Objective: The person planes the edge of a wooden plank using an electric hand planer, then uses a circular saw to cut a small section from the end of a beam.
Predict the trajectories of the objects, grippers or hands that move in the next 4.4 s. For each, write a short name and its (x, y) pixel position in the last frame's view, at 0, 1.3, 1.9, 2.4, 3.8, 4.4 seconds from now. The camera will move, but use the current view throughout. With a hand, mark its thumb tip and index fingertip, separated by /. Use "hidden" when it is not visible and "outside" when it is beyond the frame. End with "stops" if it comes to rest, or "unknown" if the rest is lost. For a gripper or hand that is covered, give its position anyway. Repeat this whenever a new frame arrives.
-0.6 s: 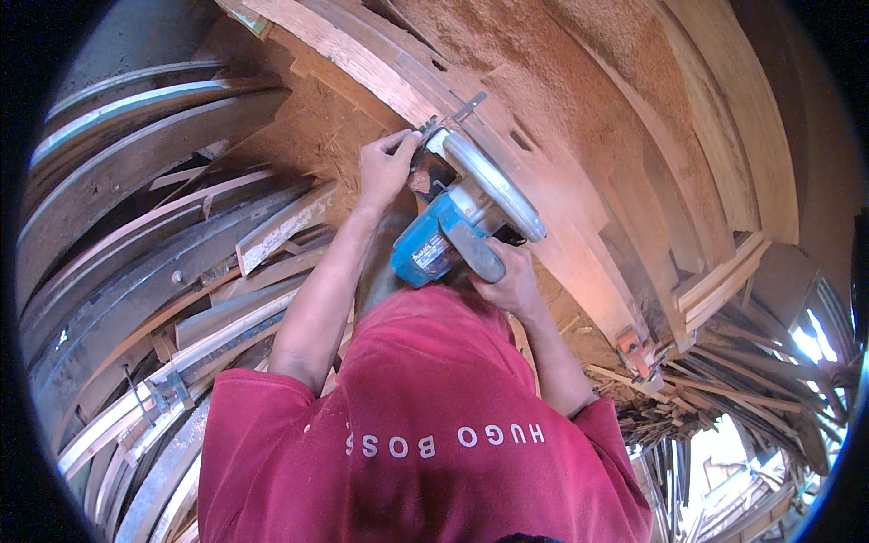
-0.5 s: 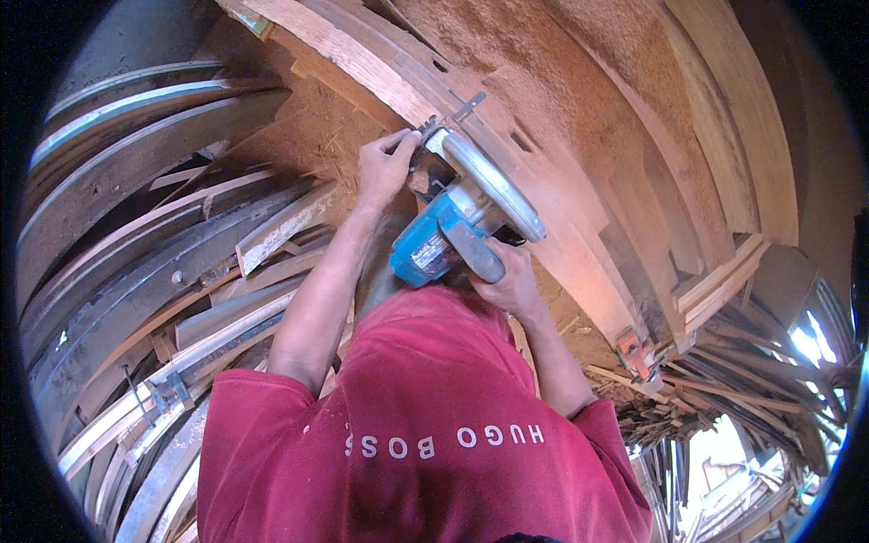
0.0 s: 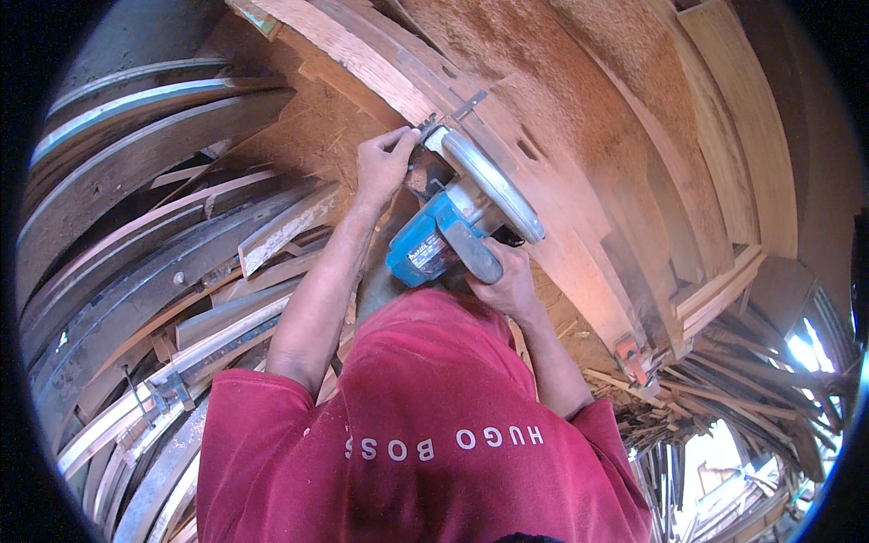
blue and silver circular saw: (456, 213) (441, 197) (427, 185) (412, 176) (369, 136) (351, 123)
left hand: (416, 134)/(414, 132) (397, 113)/(400, 116) (380, 102)/(380, 103) (368, 94)/(370, 98) (330, 65)/(335, 70) (315, 57)/(319, 62)
right hand: (473, 273)/(474, 251) (457, 264)/(456, 237) (439, 254)/(438, 227) (425, 246)/(423, 220) (379, 210)/(377, 177) (357, 198)/(356, 162)

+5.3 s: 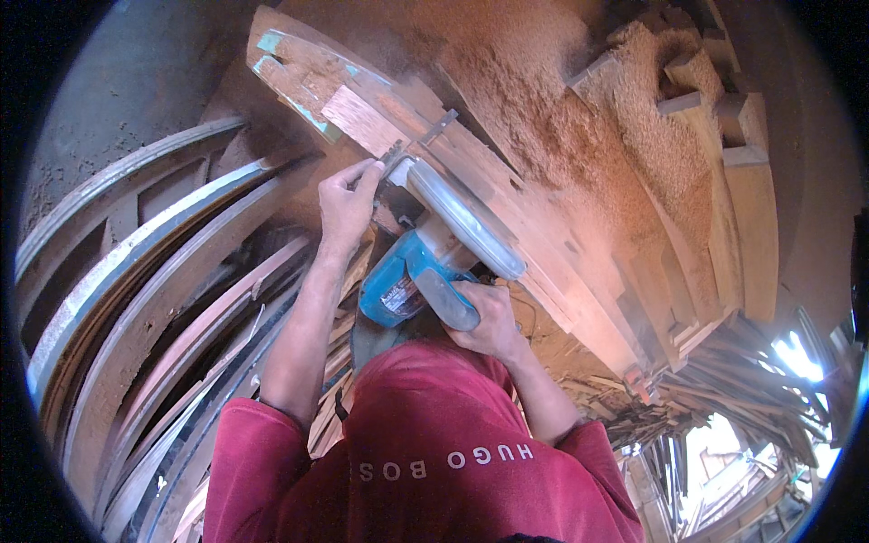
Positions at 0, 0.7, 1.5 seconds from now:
blue and silver circular saw: (432, 248) (411, 231) (387, 213)
left hand: (378, 164)/(374, 161) (354, 147)/(357, 146) (333, 133)/(335, 134)
right hand: (446, 319)/(446, 290) (423, 304)/(422, 273) (402, 294)/(399, 258)

